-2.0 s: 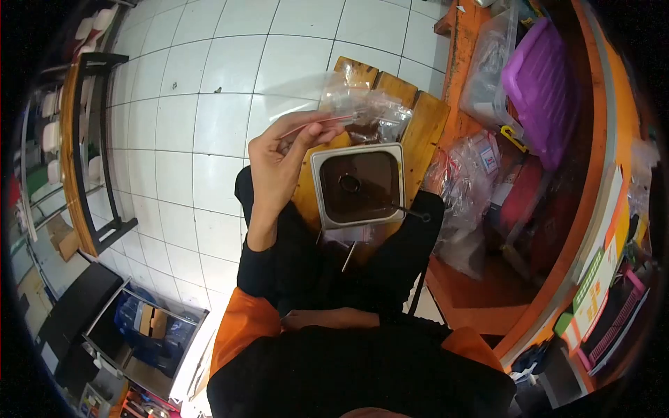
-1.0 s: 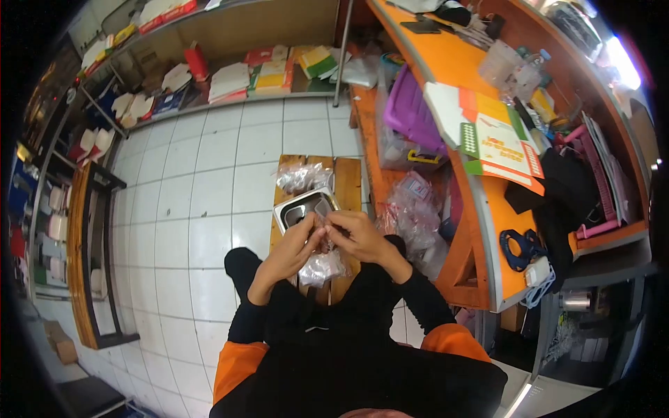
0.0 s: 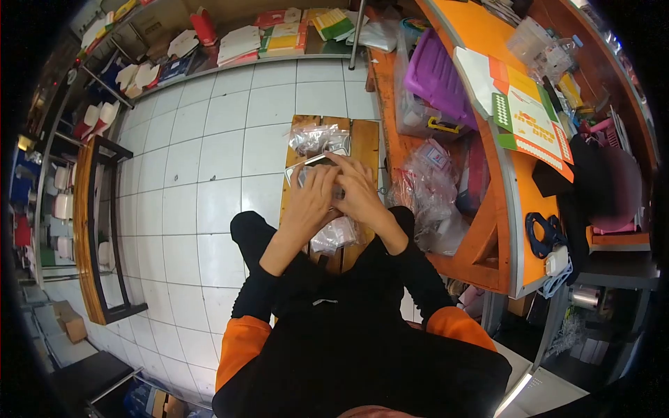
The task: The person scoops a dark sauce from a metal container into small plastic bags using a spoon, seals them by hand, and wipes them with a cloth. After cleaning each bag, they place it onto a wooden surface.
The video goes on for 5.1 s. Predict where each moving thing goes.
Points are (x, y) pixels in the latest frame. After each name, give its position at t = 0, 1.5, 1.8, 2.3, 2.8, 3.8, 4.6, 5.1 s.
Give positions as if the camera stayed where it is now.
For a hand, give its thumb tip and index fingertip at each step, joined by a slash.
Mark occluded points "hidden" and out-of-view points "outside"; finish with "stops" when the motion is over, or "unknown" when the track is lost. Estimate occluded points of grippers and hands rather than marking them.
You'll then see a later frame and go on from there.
small metal ladle: hidden (356, 189) (362, 194) (362, 193) (368, 203) (360, 187) (358, 176) (345, 172)
small clear zip bag: (334, 191) (273, 181) (282, 175) (291, 174) (293, 174) (273, 170) (304, 175) (311, 176)
left hand: (334, 205)/(334, 170) (264, 168)/(276, 172) (274, 162)/(288, 167) (279, 159)/(295, 164) (284, 160)/(299, 162) (283, 174)/(275, 158) (316, 180)/(297, 148) (328, 182)/(304, 151)
right hand: (328, 200)/(323, 175) (378, 200)/(375, 190) (377, 205)/(375, 195) (384, 206)/(382, 196) (382, 208)/(382, 203) (380, 196)/(378, 191) (388, 191)/(387, 182) (381, 190)/(378, 179)

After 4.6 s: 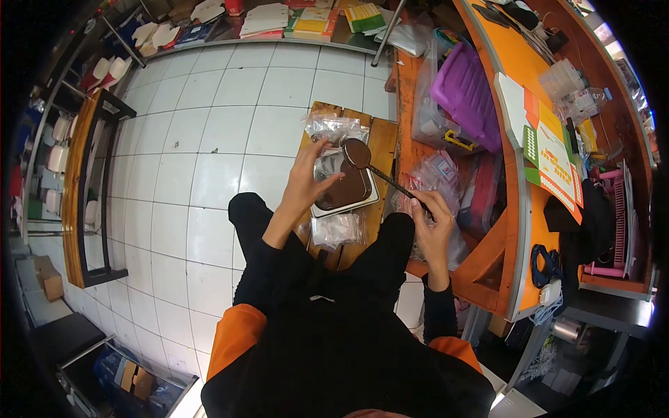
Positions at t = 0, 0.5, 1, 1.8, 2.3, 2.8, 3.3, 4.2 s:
small metal ladle: (387, 179) (377, 173) (373, 171) (367, 169) (354, 196) hidden hidden (344, 192)
small clear zip bag: (328, 167) (338, 169) (340, 166) (330, 162) (311, 165) (339, 187) (344, 193) (322, 201)
left hand: (340, 174)/(328, 137) (352, 178)/(334, 141) (352, 177)/(334, 137) (346, 175)/(325, 131) (324, 180)/(298, 141) (329, 192)/(325, 170) (333, 198)/(334, 191) (306, 193)/(311, 193)
right hand: (415, 200)/(414, 191) (409, 199)/(408, 187) (414, 197)/(410, 183) (400, 192)/(398, 180) (375, 208)/(375, 201) (338, 197)/(343, 186) (343, 201)/(347, 195) (351, 209)/(353, 207)

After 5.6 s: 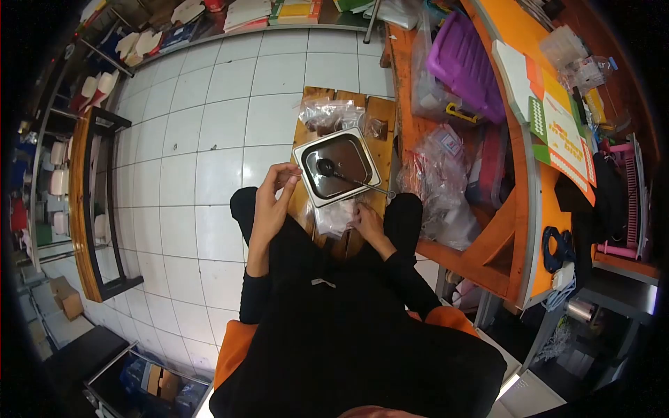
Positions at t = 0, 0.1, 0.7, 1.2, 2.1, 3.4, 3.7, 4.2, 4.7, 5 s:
small clear zip bag: hidden hidden (358, 207) (358, 214) (341, 215) (350, 202) (346, 209) (276, 171) (294, 151) (296, 154)
left hand: (295, 176)/(295, 169) (295, 181)/(297, 173) (315, 195)/(318, 186) (343, 221)/(338, 191) (342, 206)/(334, 205) (347, 224)/(355, 185) (345, 224)/(345, 185) (269, 157)/(281, 160) (283, 137)/(296, 145) (282, 136)/(304, 143)
right hand: (348, 223)/(356, 212) (349, 226)/(356, 214) (357, 214)/(357, 206) (360, 208)/(359, 202) (337, 218)/(344, 216) (343, 218)/(337, 193) (345, 212)/(341, 196) (372, 186)/(377, 175) (373, 188)/(372, 183) (378, 191)/(379, 186)

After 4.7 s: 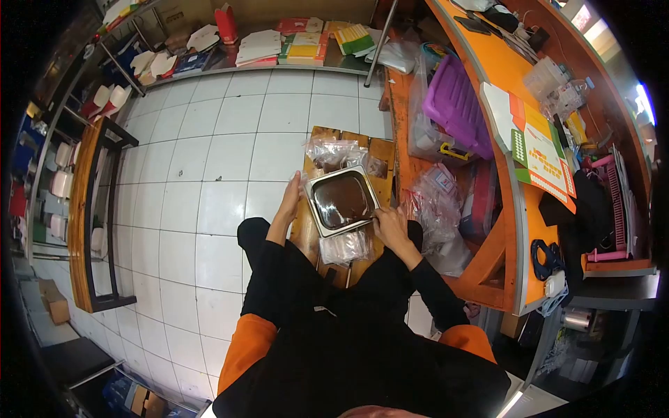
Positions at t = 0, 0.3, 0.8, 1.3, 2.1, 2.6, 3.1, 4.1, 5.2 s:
small metal ladle: (364, 217) (363, 212) (382, 211) (385, 223) (381, 204) (379, 201) (380, 196) (367, 190) (374, 195)
small clear zip bag: (304, 184) (306, 187) (316, 186) (321, 184) (298, 176) (315, 189) (331, 188) (334, 186) (337, 199)
left hand: (296, 170)/(305, 179) (295, 169)/(313, 178) (305, 169)/(320, 175) (310, 172)/(323, 176) (300, 177)/(302, 168) (326, 199)/(314, 172) (347, 197)/(332, 169) (351, 196)/(333, 164) (348, 210)/(328, 180)
right hand: (376, 220)/(375, 215) (381, 221)/(382, 217) (402, 224)/(402, 218) (400, 230)/(400, 227) (399, 217)/(400, 214) (404, 215)/(403, 210) (410, 213)/(411, 205) (410, 210)/(407, 200) (357, 214)/(364, 202)

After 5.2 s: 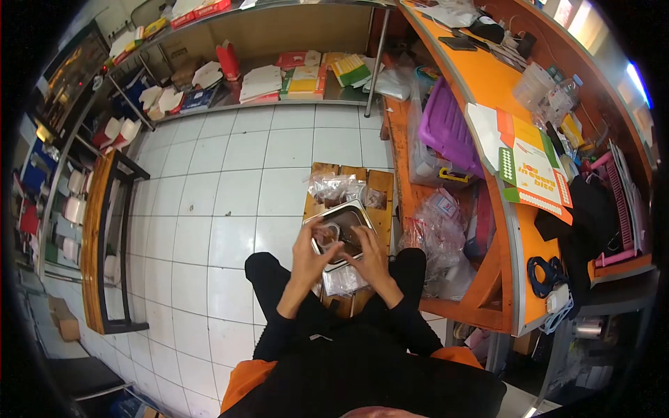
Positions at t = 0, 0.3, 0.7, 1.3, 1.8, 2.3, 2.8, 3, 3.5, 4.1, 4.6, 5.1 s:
small clear zip bag: (326, 236) (339, 244) (340, 250) (329, 247) (332, 241) (380, 192) (376, 198) stops
small clear zip bag: hidden hidden hidden hidden hidden hidden hidden (344, 277) (346, 267) (335, 250) (343, 250) (350, 260)
left hand: (341, 245)/(320, 218) (338, 241)/(333, 229) (341, 244)/(342, 240) (318, 236)/(317, 235) (315, 229)/(315, 228) (276, 235)/(282, 232) (286, 238)/(293, 237) (295, 238)/(302, 238) (338, 268)/(339, 258) (338, 256)/(332, 256) (345, 257)/(341, 226) (348, 273)/(352, 242)
right hand: (352, 247)/(358, 236) (347, 244)/(349, 234) (350, 249)/(353, 242) (346, 253)/(349, 249) (355, 246)/(355, 244) (385, 191)/(385, 191) (336, 272)/(342, 268) (350, 277)/(355, 273) (354, 263)/(358, 259) (338, 264)/(343, 261) (352, 252)/(357, 251) (347, 267)/(343, 249)

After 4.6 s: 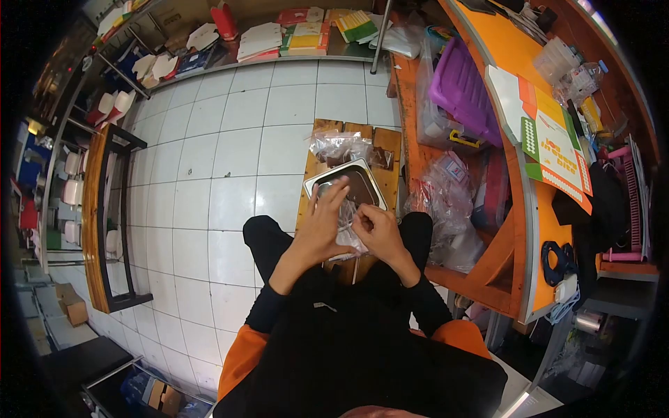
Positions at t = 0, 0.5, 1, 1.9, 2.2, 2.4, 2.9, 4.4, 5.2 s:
small metal ladle: (355, 203) (355, 203) (357, 203) (356, 213) (343, 219) (355, 211) (376, 210) (368, 206) (345, 203)
small clear zip bag: (346, 216) (354, 226) (288, 204) (294, 194) (304, 187) (306, 186) (311, 184) (311, 192) (334, 189)
left hand: (349, 224)/(345, 190) (351, 241)/(356, 208) (277, 192)/(288, 193) (291, 184)/(300, 188) (291, 173)/(312, 181) (291, 173)/(315, 178) (297, 175)/(316, 177) (320, 200)/(307, 176) (347, 198)/(330, 174)
right hand: (356, 219)/(362, 217) (350, 234)/(347, 215) (383, 212)/(383, 204) (387, 214)/(385, 207) (374, 219)/(374, 215) (392, 220)/(391, 213) (406, 222)/(406, 214) (401, 213)/(400, 208) (399, 210)/(398, 202)

